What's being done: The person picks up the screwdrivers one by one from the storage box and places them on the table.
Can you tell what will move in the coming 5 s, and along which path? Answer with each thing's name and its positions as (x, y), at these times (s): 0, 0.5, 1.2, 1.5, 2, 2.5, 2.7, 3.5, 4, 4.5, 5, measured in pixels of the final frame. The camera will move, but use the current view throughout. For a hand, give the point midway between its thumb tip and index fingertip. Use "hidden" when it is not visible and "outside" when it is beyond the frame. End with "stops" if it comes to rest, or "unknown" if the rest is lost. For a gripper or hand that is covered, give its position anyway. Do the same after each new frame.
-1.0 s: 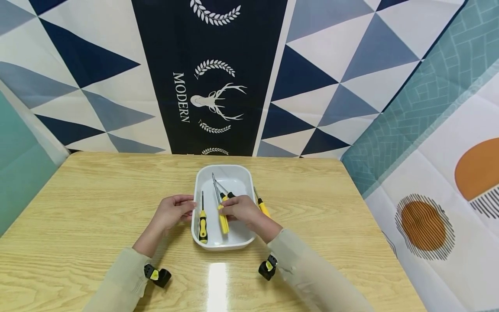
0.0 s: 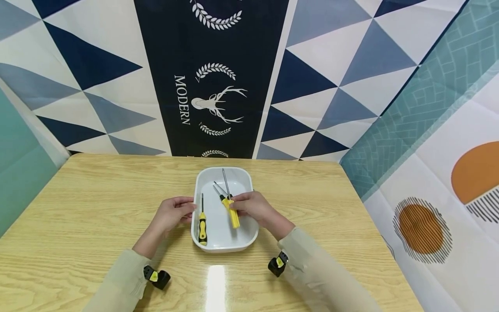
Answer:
long screwdriver with all-yellow handle: (232, 208) (239, 203) (251, 198) (254, 198) (259, 199) (265, 200) (267, 200) (268, 204) (271, 205) stops
right hand: (238, 204) (245, 200) (257, 195) (260, 196) (265, 195) (272, 196) (273, 197) (275, 201) (278, 202) stops

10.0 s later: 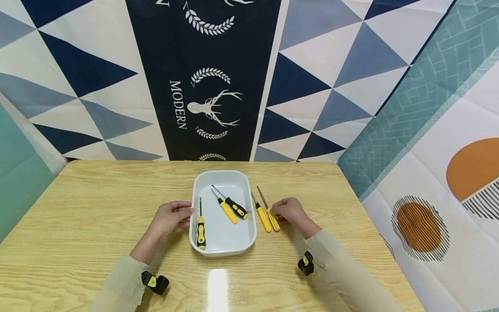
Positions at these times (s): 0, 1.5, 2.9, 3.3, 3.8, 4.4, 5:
right hand: (280, 209) (281, 199) (273, 203) (267, 204) (262, 206) (256, 206) (251, 209)

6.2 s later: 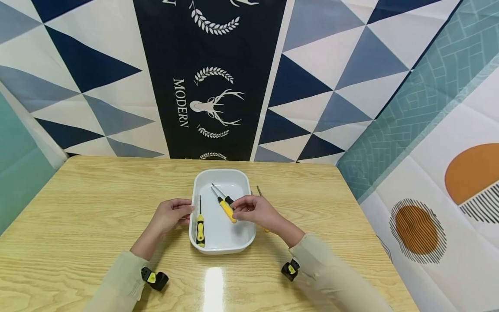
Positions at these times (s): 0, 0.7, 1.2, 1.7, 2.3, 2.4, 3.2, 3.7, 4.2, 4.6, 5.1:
right hand: (241, 211) (236, 214) (232, 215) (225, 216) (219, 218) (218, 217) (218, 221) (215, 222) stops

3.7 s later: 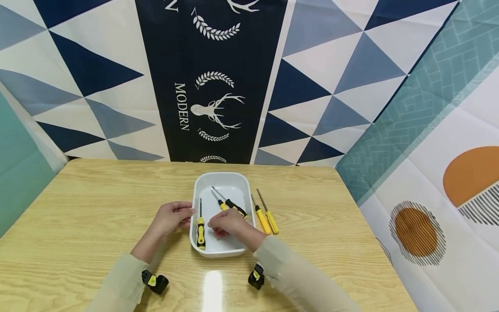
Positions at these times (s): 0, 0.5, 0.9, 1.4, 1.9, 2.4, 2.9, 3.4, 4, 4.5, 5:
right hand: (216, 225) (214, 225) (213, 224) (212, 225) (210, 226) (208, 228) (207, 230) (207, 230) (207, 229) (207, 228) (210, 225)

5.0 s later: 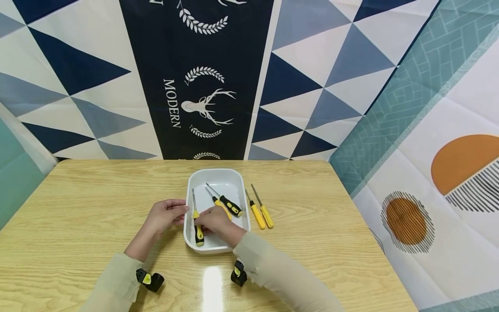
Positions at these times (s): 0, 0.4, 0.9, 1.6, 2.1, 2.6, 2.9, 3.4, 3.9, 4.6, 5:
screwdriver with yellow and black patterned grip: (197, 218) (200, 217) (202, 217) (205, 214) (209, 212) (212, 208) (217, 204) (223, 201) (227, 198) (236, 193) (239, 192)
right hand: (204, 222) (207, 220) (209, 221) (212, 218) (215, 215) (218, 211) (222, 207) (229, 203) (234, 200) (243, 195) (246, 193)

